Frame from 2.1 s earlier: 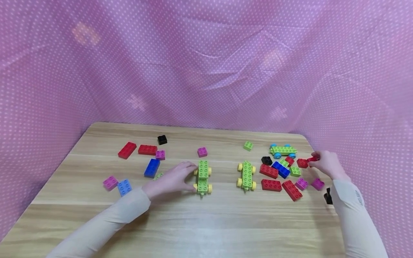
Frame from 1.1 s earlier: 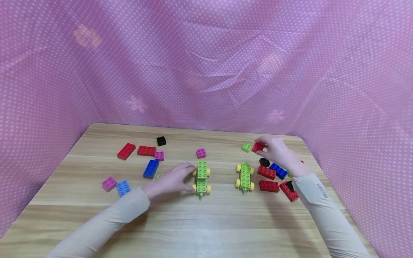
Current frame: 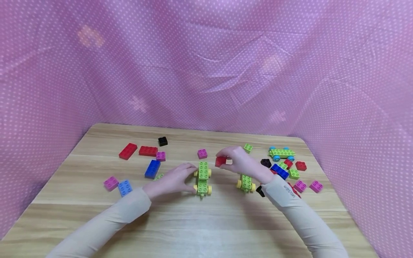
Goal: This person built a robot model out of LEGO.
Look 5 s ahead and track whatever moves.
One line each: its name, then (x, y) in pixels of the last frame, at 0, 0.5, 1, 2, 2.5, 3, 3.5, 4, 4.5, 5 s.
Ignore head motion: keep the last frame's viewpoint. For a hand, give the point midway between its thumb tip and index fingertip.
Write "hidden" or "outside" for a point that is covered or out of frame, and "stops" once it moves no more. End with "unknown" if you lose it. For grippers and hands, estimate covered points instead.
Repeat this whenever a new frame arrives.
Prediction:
small red square brick: (221, 161) (212, 163) (208, 164) (205, 162) stops
right hand: (214, 163) (205, 164) (202, 166) (200, 164) stops

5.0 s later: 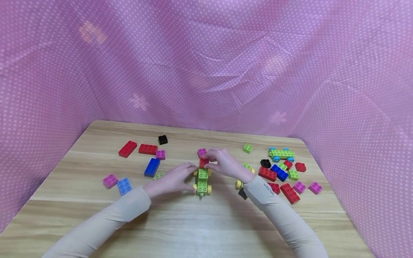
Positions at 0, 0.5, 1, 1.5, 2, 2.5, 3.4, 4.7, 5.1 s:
right hand: (200, 163) (199, 163) (200, 162) (201, 162) (201, 163) (201, 163) (210, 162) (242, 178) (241, 179)

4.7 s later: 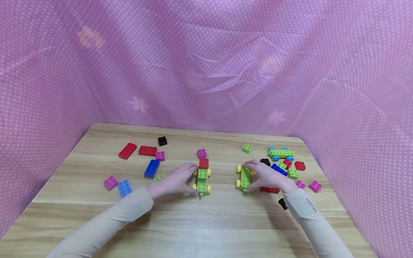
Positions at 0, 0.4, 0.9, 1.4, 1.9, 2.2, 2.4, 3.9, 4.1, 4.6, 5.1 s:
small red square brick: (204, 163) (202, 163) (192, 158) (188, 151) (186, 145) stops
green yellow-wheeled car base with stacked bricks: (203, 181) (201, 180) (193, 175) (189, 168) (188, 161) (187, 159) stops
green car base with yellow wheels: (245, 178) (245, 179) (236, 182) (229, 184) (229, 184) (227, 185) (225, 185) hidden (204, 184) stops
left hand: (197, 180) (194, 180) (186, 177) (182, 170) (181, 163) (180, 160) (179, 159) (196, 186) (196, 190) (195, 194) (195, 194)
right hand: (241, 177) (240, 178) (233, 180) (226, 183) (228, 182) (227, 183) (224, 183) unknown

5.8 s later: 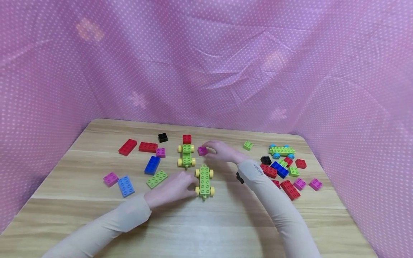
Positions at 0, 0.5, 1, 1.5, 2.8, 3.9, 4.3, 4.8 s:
small magenta square brick: (203, 150) (206, 153) (209, 154) (211, 154) (209, 164) (205, 172) stops
right hand: (201, 152) (206, 155) (209, 156) (210, 155) (208, 165) (204, 173) stops

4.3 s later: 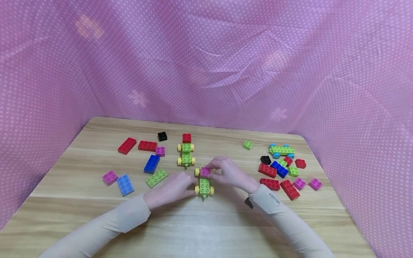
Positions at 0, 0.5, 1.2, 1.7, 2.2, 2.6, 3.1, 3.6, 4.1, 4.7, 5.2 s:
left hand: (195, 191) (194, 191) (194, 191) (194, 191) (195, 191) (195, 191) (195, 191) (182, 183) (168, 180) stops

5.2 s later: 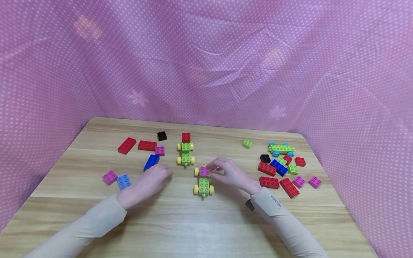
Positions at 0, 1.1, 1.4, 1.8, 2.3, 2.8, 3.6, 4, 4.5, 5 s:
lime green rectangular plate: hidden (170, 182) (171, 185) (173, 184) (174, 182) (181, 182) (198, 174) (202, 172) (204, 172) (205, 170)
left hand: (169, 178) (172, 183) (169, 184) (170, 185) (172, 182) (180, 181) (195, 174) (199, 173) (201, 171) (202, 171)
right hand: (205, 172) (205, 172) (205, 172) (205, 172) (205, 172) (207, 173) (209, 181) stops

